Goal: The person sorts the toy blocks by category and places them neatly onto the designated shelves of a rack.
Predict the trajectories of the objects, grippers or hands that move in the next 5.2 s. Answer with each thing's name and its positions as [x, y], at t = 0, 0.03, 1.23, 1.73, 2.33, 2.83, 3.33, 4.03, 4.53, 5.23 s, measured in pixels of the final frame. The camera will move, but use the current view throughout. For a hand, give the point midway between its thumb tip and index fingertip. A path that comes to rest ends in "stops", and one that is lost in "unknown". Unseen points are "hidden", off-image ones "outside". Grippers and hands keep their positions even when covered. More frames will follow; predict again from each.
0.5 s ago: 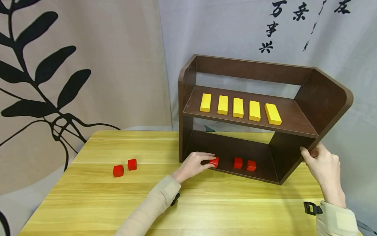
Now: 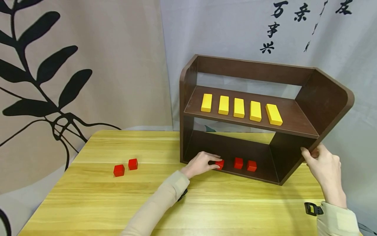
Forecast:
small red cube: [219, 165] [220, 164] [225, 162] stops
small red cube: [133, 164] [133, 164] [133, 164] [133, 164] [133, 164] [133, 164] [133, 164] [133, 165] [135, 165] [151, 164]

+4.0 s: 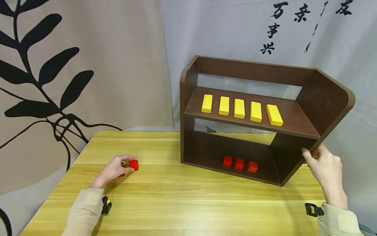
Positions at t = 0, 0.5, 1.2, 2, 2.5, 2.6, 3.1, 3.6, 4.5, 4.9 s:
small red cube: [134, 165] [136, 165] [152, 164] [178, 164] [196, 163] [199, 163] [206, 164] [210, 162] [216, 160] [216, 159]
left hand: [132, 164] [134, 164] [149, 164] [175, 164] [194, 163] [197, 164] [204, 165] [206, 164] [210, 165] [203, 165]

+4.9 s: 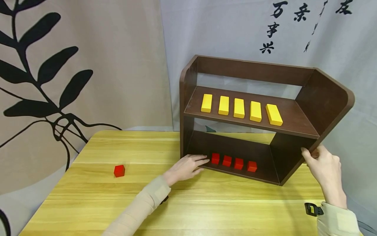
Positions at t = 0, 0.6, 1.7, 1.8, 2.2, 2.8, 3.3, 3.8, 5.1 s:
small red cube: [120, 170] [120, 170] [119, 170] [119, 170] [123, 170] [135, 170] [156, 167] [176, 165] [200, 160]
left hand: [202, 165] [158, 161] [119, 170] [119, 170] [122, 169] [134, 168] [155, 167] [175, 165] [198, 161]

